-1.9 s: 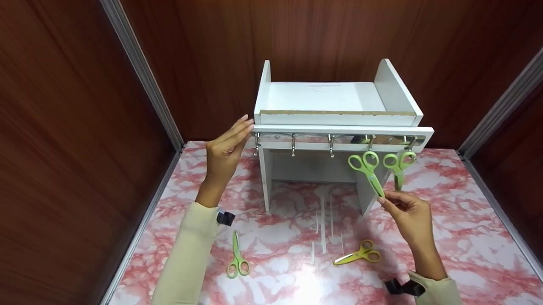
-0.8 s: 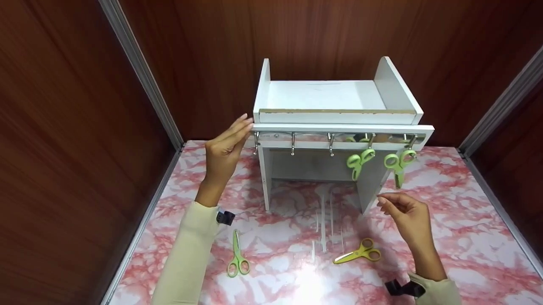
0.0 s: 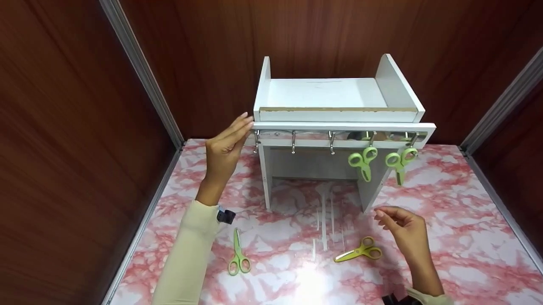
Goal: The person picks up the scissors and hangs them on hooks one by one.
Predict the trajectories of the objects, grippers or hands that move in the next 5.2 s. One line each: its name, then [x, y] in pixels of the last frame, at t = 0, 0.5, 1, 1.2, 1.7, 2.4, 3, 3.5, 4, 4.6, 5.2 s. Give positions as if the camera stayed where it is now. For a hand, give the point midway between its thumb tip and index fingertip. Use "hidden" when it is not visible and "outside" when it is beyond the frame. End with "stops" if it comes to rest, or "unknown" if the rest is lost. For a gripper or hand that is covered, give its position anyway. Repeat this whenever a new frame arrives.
yellow scissors: [360, 251] [360, 251] [360, 251] [360, 251] [356, 253] [356, 250] [353, 246] [353, 247] [351, 244] stops
right hand: [381, 207] [375, 218] [369, 232] [366, 237] [359, 242] [353, 250] [355, 255] [361, 255] [362, 259] [365, 259] [365, 255]

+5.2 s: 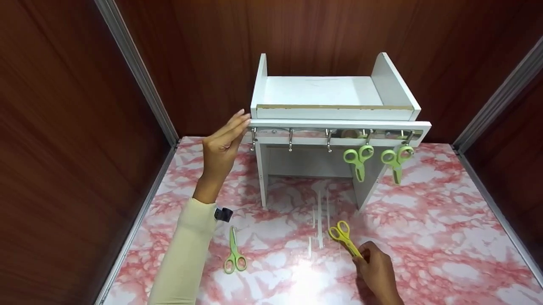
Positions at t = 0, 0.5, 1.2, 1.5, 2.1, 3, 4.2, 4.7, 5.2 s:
yellow scissors: [345, 239] [343, 237] [345, 231] [346, 230] [346, 227] [346, 221] [345, 209] [344, 203] [345, 197]
right hand: [360, 252] [358, 249] [363, 246] [362, 244] [363, 241] [362, 236] [361, 223] [360, 218] [360, 214]

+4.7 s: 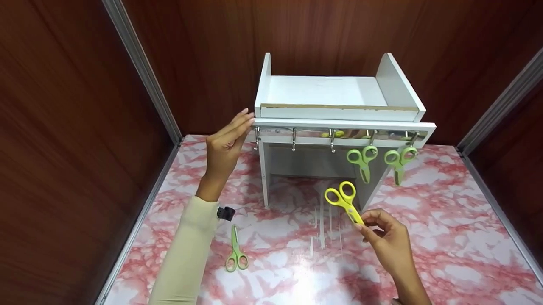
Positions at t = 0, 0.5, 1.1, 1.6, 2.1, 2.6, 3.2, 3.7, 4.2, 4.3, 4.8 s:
yellow scissors: [346, 203] [348, 198] [347, 189] [344, 181] [340, 176] [339, 172] [335, 170] [333, 169] stops
right hand: [362, 218] [363, 214] [361, 206] [358, 199] [354, 193] [352, 190] [349, 186] [348, 185] [346, 184] stops

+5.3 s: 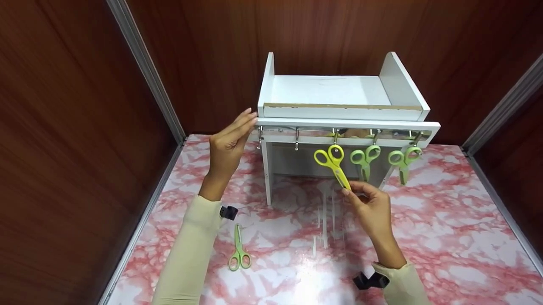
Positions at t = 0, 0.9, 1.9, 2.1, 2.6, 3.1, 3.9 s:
right hand: [347, 185] [350, 186] [357, 186] [359, 186] [364, 183] [370, 181] [391, 174]

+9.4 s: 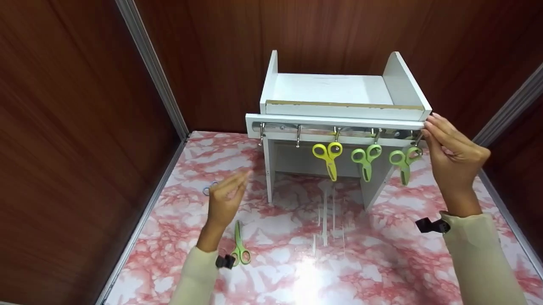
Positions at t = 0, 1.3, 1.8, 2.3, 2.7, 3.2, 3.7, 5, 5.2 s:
left hand: [252, 175] [253, 219] [244, 226] [241, 229] [240, 230] [236, 235] [234, 234] [230, 242] [230, 244]

